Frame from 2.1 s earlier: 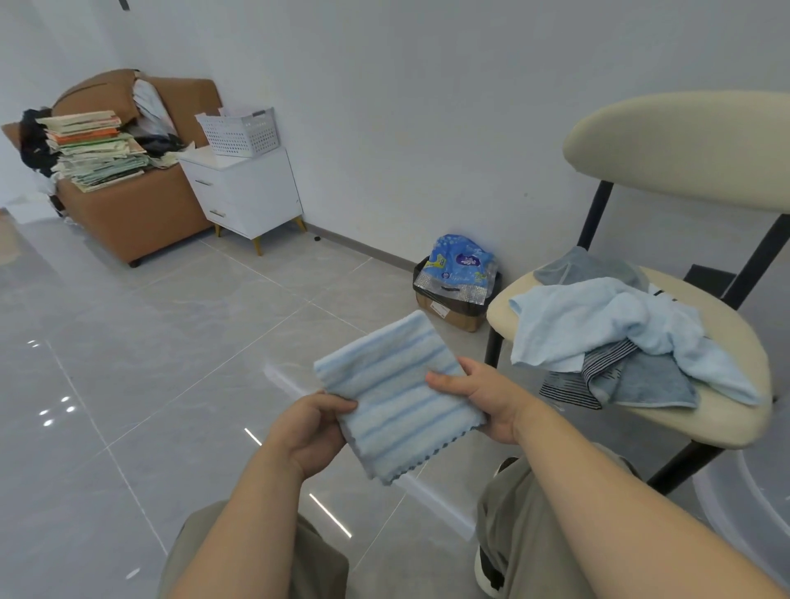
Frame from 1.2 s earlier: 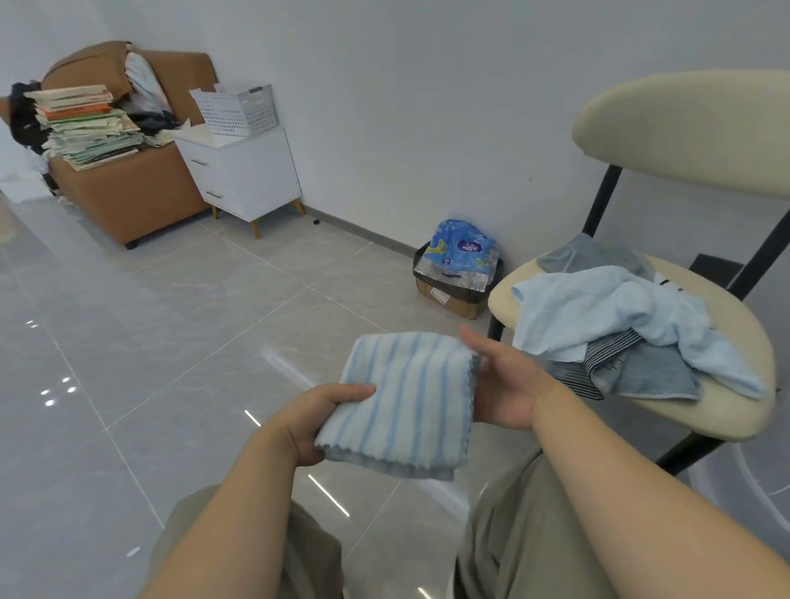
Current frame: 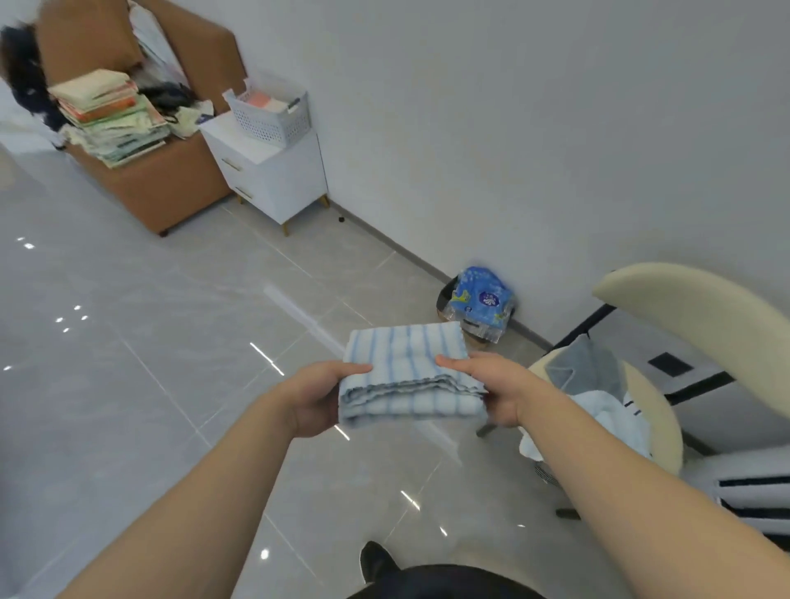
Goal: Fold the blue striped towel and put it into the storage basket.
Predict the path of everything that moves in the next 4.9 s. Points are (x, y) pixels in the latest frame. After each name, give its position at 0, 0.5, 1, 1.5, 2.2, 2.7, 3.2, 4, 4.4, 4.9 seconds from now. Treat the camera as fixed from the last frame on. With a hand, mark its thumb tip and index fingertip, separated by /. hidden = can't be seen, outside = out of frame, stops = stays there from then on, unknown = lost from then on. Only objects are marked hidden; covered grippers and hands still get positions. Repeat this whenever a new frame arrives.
blue and white striped towel: (409, 373) (366, 254) (313, 109) (260, 58) (244, 43) (239, 69) (244, 85) (253, 95) (255, 97) (240, 73)
left hand: (376, 374)/(385, 378) (327, 252)/(346, 252) (280, 110)/(290, 113) (240, 45)/(247, 57) (236, 31)/(242, 27) (246, 60)/(262, 70) (250, 78)/(263, 89) (258, 85)/(259, 92) (260, 82)/(255, 83) (245, 64)/(246, 69)
right hand: (433, 363)/(426, 363) (401, 252)/(387, 244) (347, 120)/(331, 95) (292, 54)/(281, 51) (249, 52)/(261, 52) (234, 72)/(246, 80) (237, 86)/(248, 94) (240, 94)/(247, 101) (246, 103)/(254, 105) (229, 77)/(232, 81)

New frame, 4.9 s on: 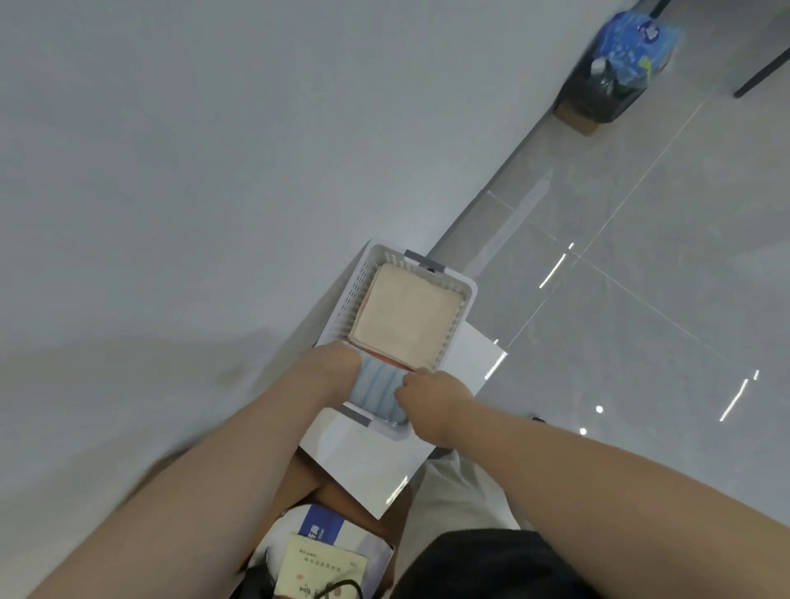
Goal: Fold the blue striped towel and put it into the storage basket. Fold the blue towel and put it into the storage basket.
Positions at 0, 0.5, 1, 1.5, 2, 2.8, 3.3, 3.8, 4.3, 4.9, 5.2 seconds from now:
blue and white striped towel: (378, 387) hidden hidden hidden hidden hidden hidden hidden hidden outside outside
left hand: (336, 382)/(339, 380) (609, 265)/(594, 269) outside outside outside outside outside outside outside outside outside
right hand: (418, 405)/(408, 401) (712, 233)/(681, 243) outside outside outside outside outside outside outside outside outside

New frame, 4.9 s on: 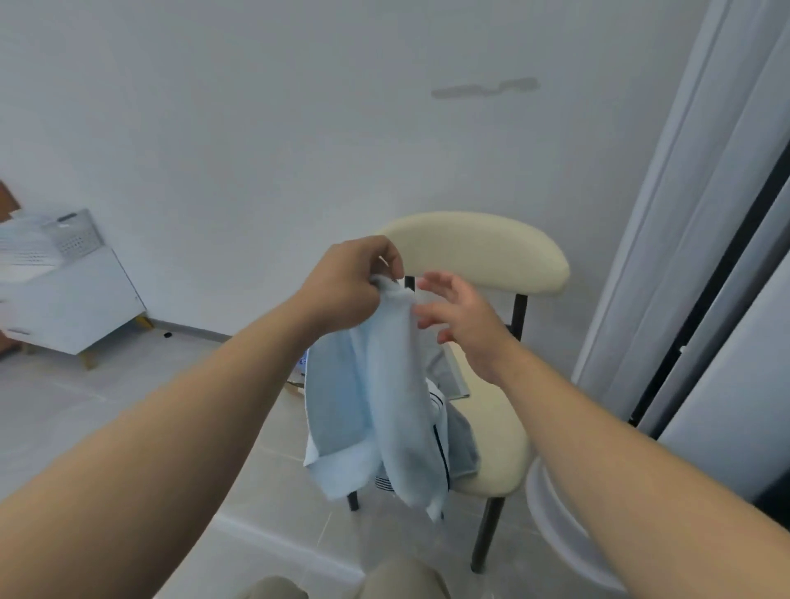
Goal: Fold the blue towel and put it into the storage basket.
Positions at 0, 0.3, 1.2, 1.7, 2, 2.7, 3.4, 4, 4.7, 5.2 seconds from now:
light blue towel: (383, 395) (380, 394) (415, 285) (423, 304) (423, 338) (426, 350) (416, 345) (418, 348) (375, 377) (375, 390)
left hand: (357, 283)/(397, 278) (353, 275)/(369, 260) (345, 319)/(374, 309) (355, 336)/(355, 343) (353, 316)/(356, 314) (307, 313)/(324, 315) (302, 290)/(299, 302) (305, 298)/(295, 301) (371, 253)/(347, 239) (388, 274)/(355, 250)
right hand: (414, 309)/(419, 283) (382, 316)/(412, 315) (444, 163)/(431, 179) (442, 176)/(439, 171) (535, 220)/(527, 215) (539, 242)/(513, 251) (541, 261)/(529, 266) (546, 273)/(534, 276) (441, 275)/(441, 264) (370, 259)/(373, 264)

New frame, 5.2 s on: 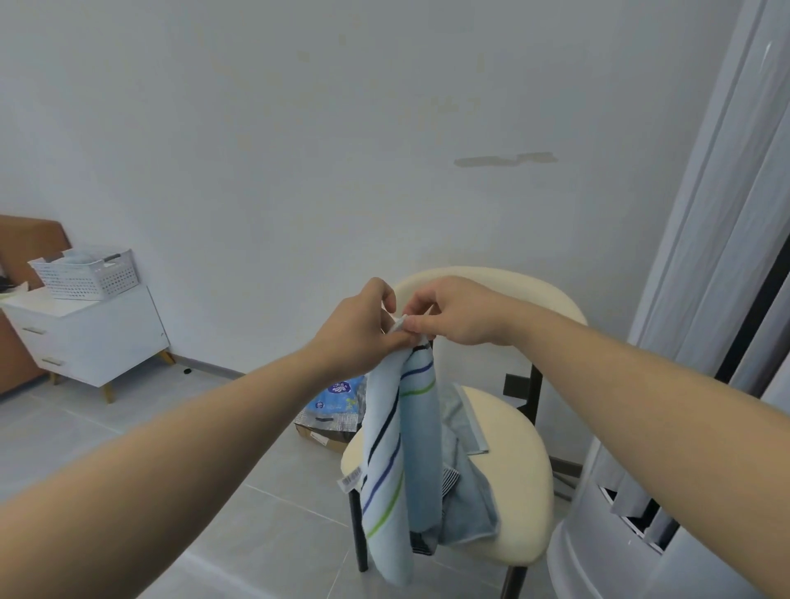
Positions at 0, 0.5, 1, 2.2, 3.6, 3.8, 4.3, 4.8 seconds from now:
light blue towel: (400, 445) (420, 409) (423, 395) (407, 399) (381, 441) (396, 446) (367, 434) (395, 416)
left hand: (419, 334)/(390, 311) (411, 353)/(404, 320) (369, 375)/(366, 378) (322, 326)/(325, 320) (371, 343)/(380, 320) (398, 340)/(391, 307) (349, 345)/(365, 321) (341, 348)/(354, 334)
right hand: (404, 320)/(406, 325) (458, 268)/(455, 272) (491, 261)/(477, 258) (500, 293)/(504, 293) (377, 329)/(382, 328) (380, 325)/(391, 322) (428, 366)/(444, 367) (419, 326)/(471, 327)

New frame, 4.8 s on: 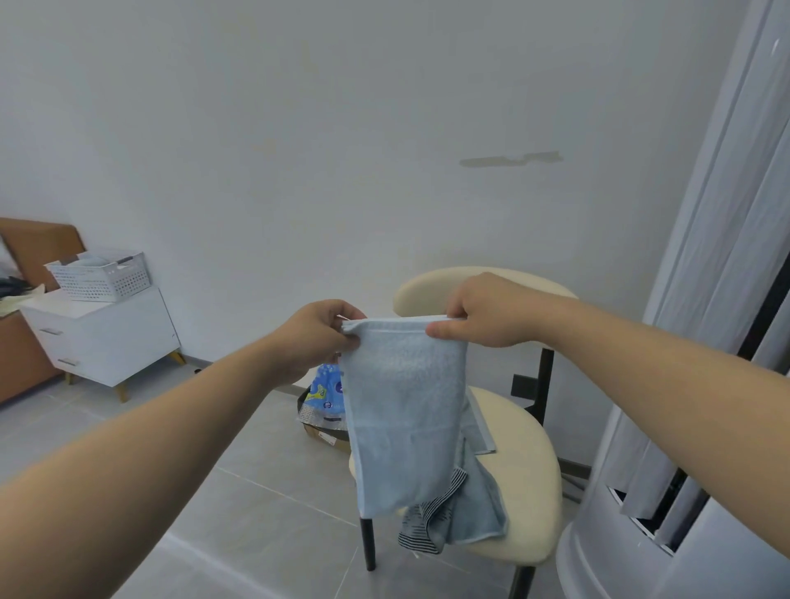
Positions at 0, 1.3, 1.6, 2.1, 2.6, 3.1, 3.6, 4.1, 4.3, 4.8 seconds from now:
light blue towel: (402, 414) (439, 364) (457, 346) (468, 348) (460, 338) (430, 334) (420, 377) (416, 381) (419, 376) (432, 428)
left hand: (349, 347)/(361, 333) (392, 432)/(394, 406) (369, 438)/(369, 412) (373, 423)/(362, 442) (347, 398)/(335, 393) (307, 350)/(313, 344) (305, 346)/(286, 345) (310, 370)/(311, 354) (314, 353)/(313, 331) (340, 394)/(340, 376)
right hand: (426, 324)/(477, 325) (439, 239)/(453, 241) (488, 226)/(499, 229) (515, 225)/(523, 232) (538, 227)/(542, 239) (530, 226)/(538, 238) (510, 292)/(517, 312) (514, 320)/(493, 329) (519, 319)/(500, 317) (512, 372)/(498, 363)

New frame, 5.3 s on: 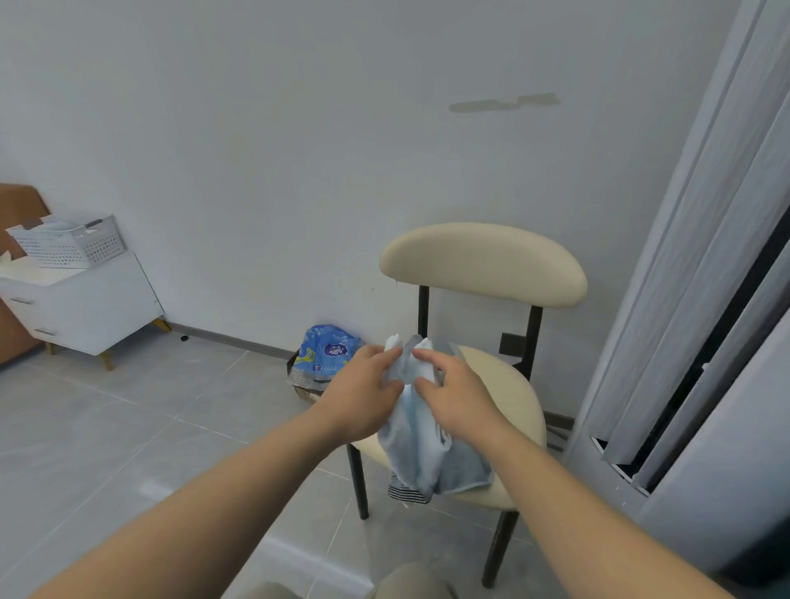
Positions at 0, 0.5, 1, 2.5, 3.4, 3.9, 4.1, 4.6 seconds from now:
light blue towel: (413, 420) (403, 428) (382, 433) (356, 409) (74, 160) outside outside outside
left hand: (399, 375)/(399, 339) (426, 391)/(406, 338) (368, 395)/(426, 352) (331, 399)/(327, 408) (26, 126)/(87, 201) outside outside outside
right hand: (419, 376)/(412, 347) (432, 390)/(413, 354) (408, 401)/(410, 369) (366, 360)/(377, 362) (89, 97)/(124, 127) outside outside outside

